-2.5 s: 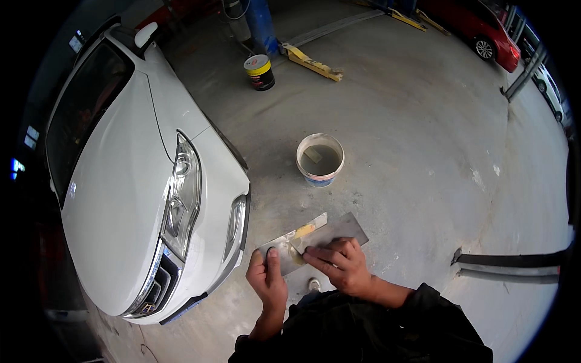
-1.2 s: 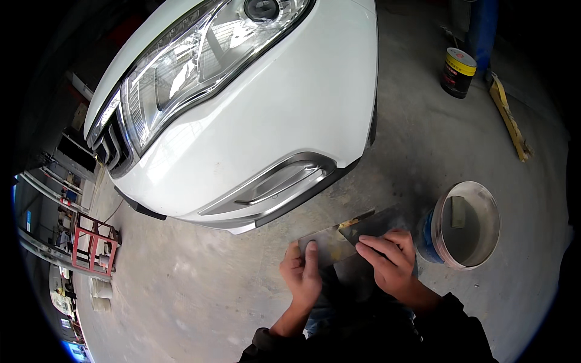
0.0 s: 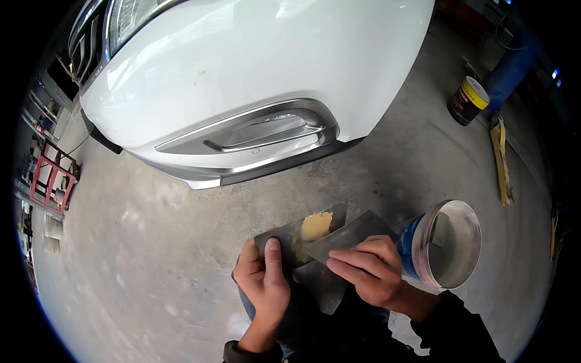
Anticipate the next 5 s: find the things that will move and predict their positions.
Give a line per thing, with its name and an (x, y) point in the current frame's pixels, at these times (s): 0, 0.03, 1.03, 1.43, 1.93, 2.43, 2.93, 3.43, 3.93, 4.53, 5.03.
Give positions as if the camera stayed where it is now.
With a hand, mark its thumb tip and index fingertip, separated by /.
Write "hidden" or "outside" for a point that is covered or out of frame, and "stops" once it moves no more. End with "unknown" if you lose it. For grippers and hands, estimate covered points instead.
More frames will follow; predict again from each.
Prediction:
metal scraper with a patch of yellow putty: (300, 237) (297, 235) (290, 240) (290, 241) (284, 244) (288, 259) (279, 254) (283, 258) (276, 250) (345, 270) (323, 238)
wide metal putty spreader: (350, 240) (345, 233) (342, 202) (327, 221) (323, 229) (330, 218) (311, 244) (325, 230) (364, 214) (396, 208) (396, 205)
left hand: (274, 241)/(279, 244) (268, 241)/(274, 243) (267, 237)/(272, 237) (270, 245)/(274, 245) (267, 249)/(269, 246) (266, 257)/(272, 258) (266, 256)/(267, 252) (266, 256)/(266, 258) (252, 246)/(256, 247) (338, 260)/(333, 250) (296, 227)/(293, 243)
right hand: (341, 267)/(333, 257) (337, 266)/(329, 255) (337, 223)/(328, 214) (323, 248)/(315, 239) (331, 247)/(321, 243) (327, 235)/(320, 230) (312, 265)/(302, 262) (338, 241)/(331, 234) (370, 203)/(366, 198) (420, 191)/(413, 186) (381, 231)/(378, 219)

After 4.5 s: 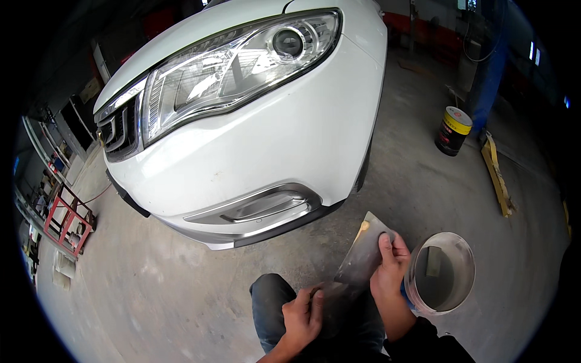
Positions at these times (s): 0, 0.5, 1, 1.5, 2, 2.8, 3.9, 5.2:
metal scraper with a patch of yellow putty: (329, 299) (310, 276) (312, 273) (324, 283) (307, 271) (311, 275) (327, 257) (326, 272)
wide metal putty spreader: (366, 251) (364, 249) (346, 285) (356, 265) (352, 267) (365, 252) (367, 276) (375, 258)
left hand: (322, 292)/(319, 285) (289, 269)/(289, 281) (291, 274)/(293, 282) (304, 276)/(305, 275) (294, 266)/(296, 269) (293, 265)/(294, 264) (308, 252)/(307, 253) (314, 264)/(313, 266)
right hand: (384, 236)/(378, 232) (354, 269)/(349, 260) (336, 302)/(331, 293) (364, 267)/(357, 254) (336, 296)/(332, 285) (368, 270)/(368, 255) (345, 298)/(343, 288) (372, 273)/(373, 263)

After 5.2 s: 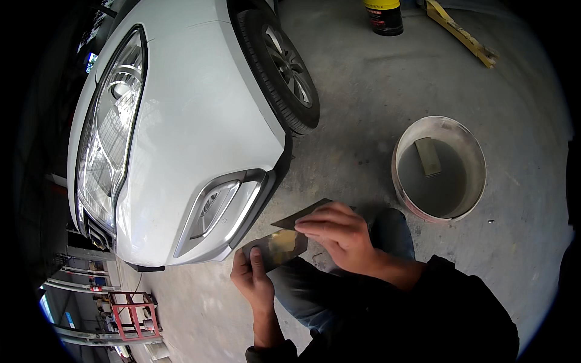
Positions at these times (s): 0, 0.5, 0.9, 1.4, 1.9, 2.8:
metal scraper with a patch of yellow putty: (274, 249) (279, 248) (284, 254) (293, 262) (277, 250) (280, 249)
wide metal putty spreader: (304, 217) (333, 213) (314, 245) (316, 238) (314, 247) (305, 229)
left hand: (254, 249)/(260, 249) (255, 252)/(262, 254) (282, 255)/(288, 254) (261, 256)/(271, 262) (249, 259)/(264, 266) (257, 250)/(261, 247)
right hand: (312, 234)/(302, 225) (334, 200)/(332, 198) (313, 219)/(311, 220) (321, 240)/(309, 237) (312, 278)/(297, 270) (314, 233)/(301, 230)

